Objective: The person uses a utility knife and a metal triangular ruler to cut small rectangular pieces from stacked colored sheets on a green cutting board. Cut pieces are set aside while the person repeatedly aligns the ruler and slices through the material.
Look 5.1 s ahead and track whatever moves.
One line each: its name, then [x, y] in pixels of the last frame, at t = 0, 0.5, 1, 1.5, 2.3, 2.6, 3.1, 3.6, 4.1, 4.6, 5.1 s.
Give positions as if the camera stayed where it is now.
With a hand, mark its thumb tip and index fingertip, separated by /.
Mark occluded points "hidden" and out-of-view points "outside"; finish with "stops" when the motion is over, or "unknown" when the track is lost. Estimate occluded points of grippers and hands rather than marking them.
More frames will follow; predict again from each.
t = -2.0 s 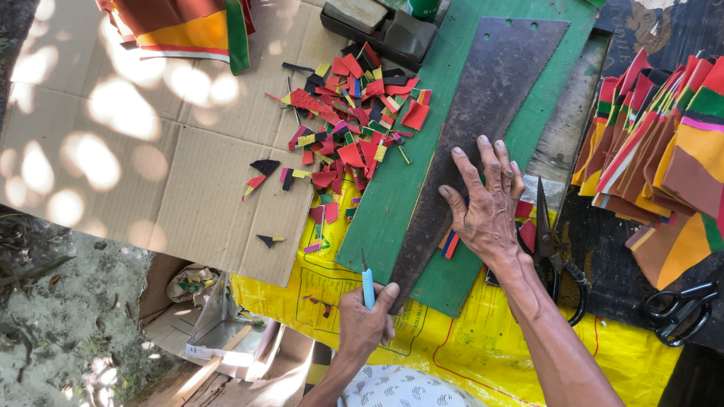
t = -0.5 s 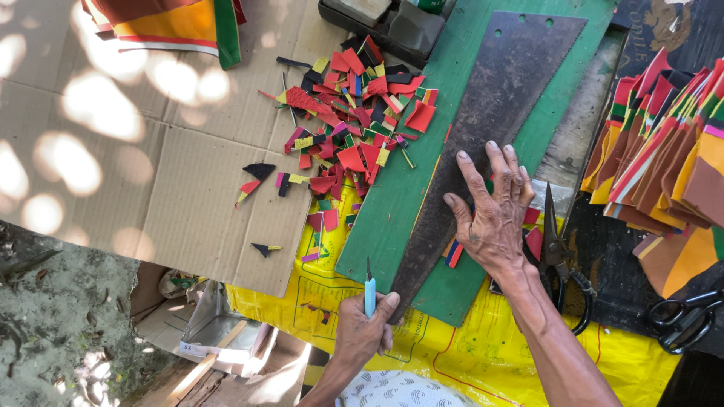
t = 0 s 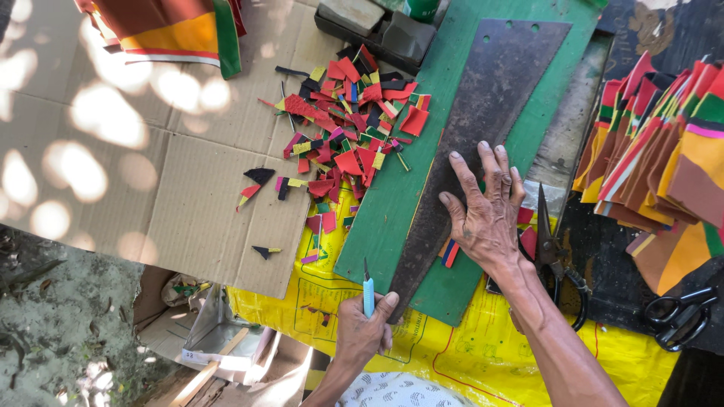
tapered metal saw blade used as a ruler: [472, 145] [427, 98] [423, 76] [420, 81] [404, 84] [407, 77] [431, 89] [427, 88] [429, 85] [435, 56] [393, 55]
light blue utility knife: [369, 296] [251, 231] [240, 211] [269, 227] [318, 252] [321, 260] [326, 274] [325, 274] [328, 276] [302, 256] [294, 241]
patchwork sheet with blue stripe: [449, 249] [445, 190] [445, 190] [438, 185] [435, 178] [437, 176] [442, 177] [440, 174] [443, 169] [444, 157] [450, 152]
left hand: [393, 296]/[391, 315] [281, 235]/[284, 252] [264, 210]/[269, 229] [285, 229]/[291, 249] [332, 251]/[345, 260] [337, 260]/[350, 266] [347, 272]/[354, 280] [350, 271]/[358, 279] [353, 271]/[363, 281] [323, 249]/[331, 258] [319, 235]/[333, 239]
right hand: [442, 197]/[454, 157] [483, 230]/[494, 207] [382, 284]/[382, 247] [425, 262]/[437, 223] [423, 244]/[440, 215] [426, 248]/[439, 220] [429, 246]/[441, 221] [428, 244]/[439, 218] [430, 243]/[441, 217] [432, 170]/[513, 124] [460, 149]/[474, 135]

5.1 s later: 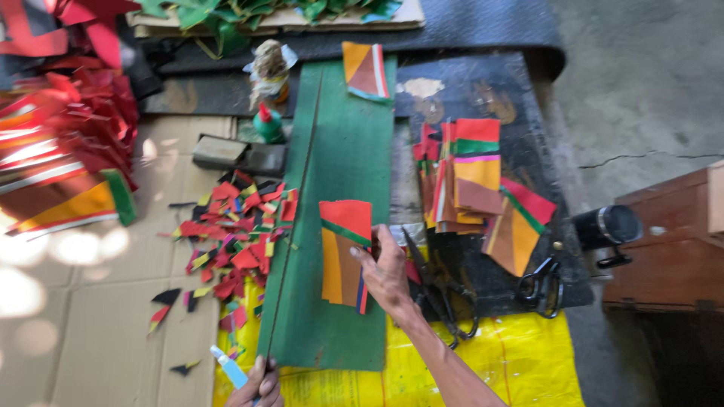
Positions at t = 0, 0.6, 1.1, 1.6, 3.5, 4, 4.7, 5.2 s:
tapered metal saw blade used as a ruler: [297, 192] [304, 196] [314, 191] [317, 193] [310, 187] [305, 197] [306, 206] [333, 211]
light blue utility knife: [233, 373] [234, 373] [235, 371] [239, 370] [239, 365] [238, 376] [241, 369] [263, 382]
patchwork sheet with blue stripe: [345, 251] [473, 183] stops
patchwork sheet with orange wedge and diagonal green stripe: [518, 228] [518, 228] [518, 228] [518, 228] [518, 228] [518, 228] [354, 253] [357, 255]
patchwork sheet with purple stripe: [477, 166] [477, 166] [477, 166] [506, 170] hidden hidden hidden hidden
left hand: [259, 359]/[274, 360] [270, 347]/[285, 353] [277, 348]/[290, 355] [276, 345]/[290, 353] [258, 356]/[274, 360] [257, 362]/[275, 364] [263, 362]/[281, 363] [294, 374]/[307, 375]
right hand: [352, 247]/[361, 235] [521, 174]/[540, 154] [525, 252]/[532, 224] [530, 179]/[531, 172] [562, 211]/[573, 198] [366, 318]/[372, 280] [361, 315]/[369, 282] [369, 304]/[383, 272]

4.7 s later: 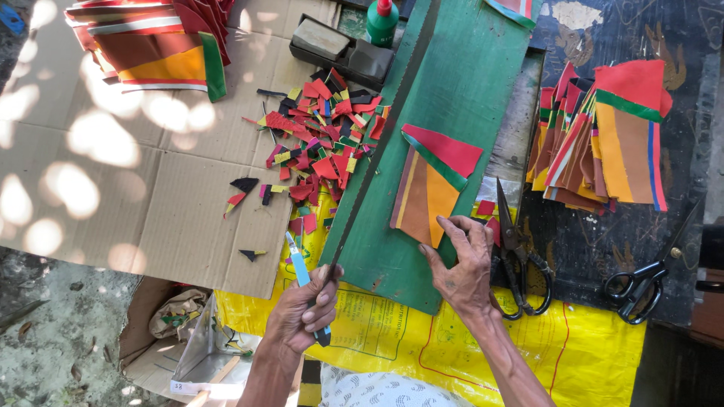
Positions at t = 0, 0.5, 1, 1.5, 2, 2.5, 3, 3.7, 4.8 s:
tapered metal saw blade used as a ruler: [390, 119] [417, 130] [449, 166] [452, 156] [454, 152] [455, 152] [456, 153] [456, 152] [448, 157]
light blue utility knife: [301, 271] [319, 287] [352, 313] stops
patchwork sheet with orange wedge and diagonal green stripe: [433, 184] [437, 188] [438, 232] stops
left hand: [322, 270]/[338, 275] [350, 287]/[360, 291] [378, 303]/[382, 304] [380, 303]/[384, 312] [380, 305]/[383, 321] [381, 307]/[383, 326] stops
right hand: [424, 249]/[442, 218] [439, 241]/[463, 212] [433, 178]/[441, 148] [431, 177]/[438, 146] [431, 178]/[438, 145] [432, 178]/[439, 147] [433, 180]/[440, 148] [432, 182]/[439, 149] [414, 208]/[428, 148]

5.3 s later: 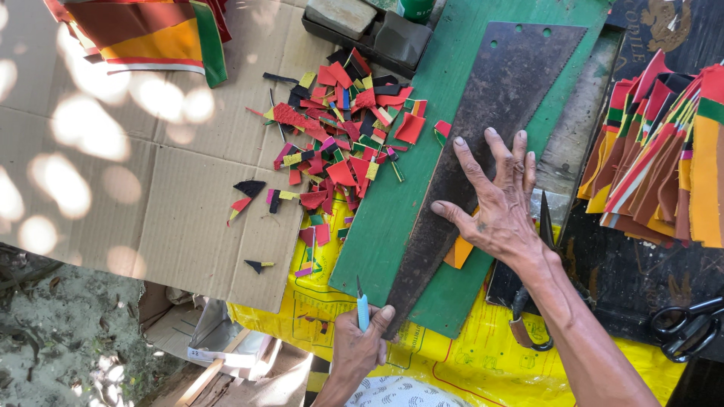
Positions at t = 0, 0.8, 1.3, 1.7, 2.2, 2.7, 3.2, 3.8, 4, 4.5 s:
tapered metal saw blade used as a ruler: [478, 153] [487, 158] [487, 142] stops
light blue utility knife: [363, 312] [335, 326] [426, 167] [448, 145] [452, 144] [451, 145] [444, 169] [432, 194] [434, 181] [452, 141]
patchwork sheet with orange wedge and diagonal green stripe: [459, 251] [463, 254] [468, 243] stops
left hand: [390, 308]/[389, 326] [359, 315]/[358, 313] [427, 176]/[432, 163] [451, 153]/[451, 146] [452, 153]/[452, 153] [450, 154]/[448, 158] [441, 181]/[440, 182] [431, 201]/[431, 201] [435, 184]/[435, 177] [452, 146]/[450, 146]
right hand: [434, 213]/[455, 145] [433, 224]/[464, 136] [450, 195]/[464, 133] [461, 195]/[467, 132] [459, 191]/[468, 132] [462, 191]/[467, 130] [459, 191]/[467, 133] [453, 193]/[465, 133] [449, 201]/[467, 130] [457, 194]/[465, 130]

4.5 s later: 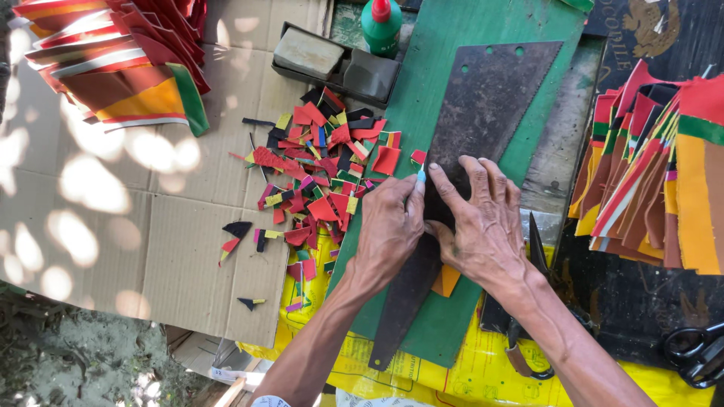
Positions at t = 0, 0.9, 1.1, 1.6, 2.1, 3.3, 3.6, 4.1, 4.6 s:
light blue utility knife: [421, 179] [410, 219] [407, 227] [405, 209] [421, 176] [404, 246] [412, 194] [418, 178] [411, 208]
left hand: [421, 185]/[420, 183] [408, 228]/[410, 227] [406, 239]/[408, 238] [404, 216]/[406, 209] [421, 182]/[419, 185] [402, 259]/[403, 258] [408, 208]/[409, 207] [419, 181]/[417, 189] [411, 216]/[410, 221]
right hand: [435, 228]/[433, 166] [431, 229]/[434, 169] [431, 227]/[434, 167] [428, 242]/[436, 170] [434, 232]/[433, 166] [429, 233]/[435, 170] [427, 245]/[433, 170] [428, 241]/[432, 169] [429, 237]/[433, 166]

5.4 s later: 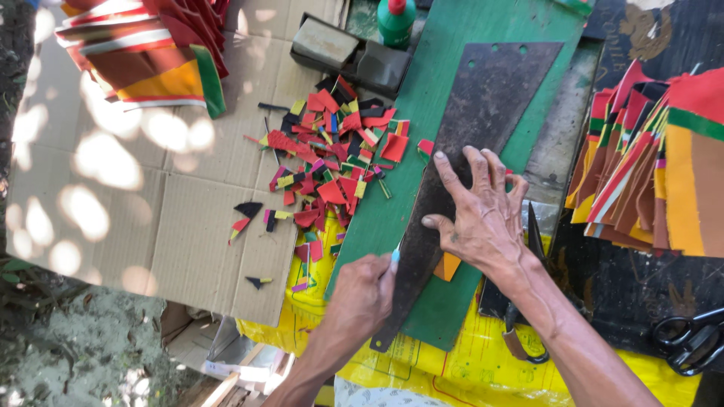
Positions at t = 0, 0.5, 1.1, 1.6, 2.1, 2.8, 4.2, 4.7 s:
tapered metal saw blade used as a ruler: [463, 167] [458, 165] [456, 171] [458, 165] [459, 163] [457, 164] [456, 172] [434, 151]
light blue utility knife: [395, 258] [415, 138] [397, 160] [407, 203] [411, 197] [393, 252] [388, 258] [308, 295]
patchwork sheet with orange wedge and diagonal green stripe: [447, 266] [445, 264] [444, 265] [441, 263] [442, 263] [443, 259] [441, 264] [441, 213]
small red offcut with green edge: [425, 148] [425, 147] [407, 159] [393, 170] [393, 170] [393, 170] [393, 170] hidden
left hand: [393, 262]/[396, 263] [420, 150]/[409, 147] [411, 166]/[395, 163] [407, 214]/[412, 200] [411, 204]/[416, 195] [392, 264]/[393, 266] [387, 273]/[387, 263] [334, 303]/[314, 288]
right hand: [429, 226]/[439, 157] [427, 226]/[434, 158] [424, 225]/[433, 158] [426, 222]/[432, 166] [428, 225]/[434, 165] [424, 226]/[431, 167] [422, 230]/[429, 184] [456, 209]/[488, 148]

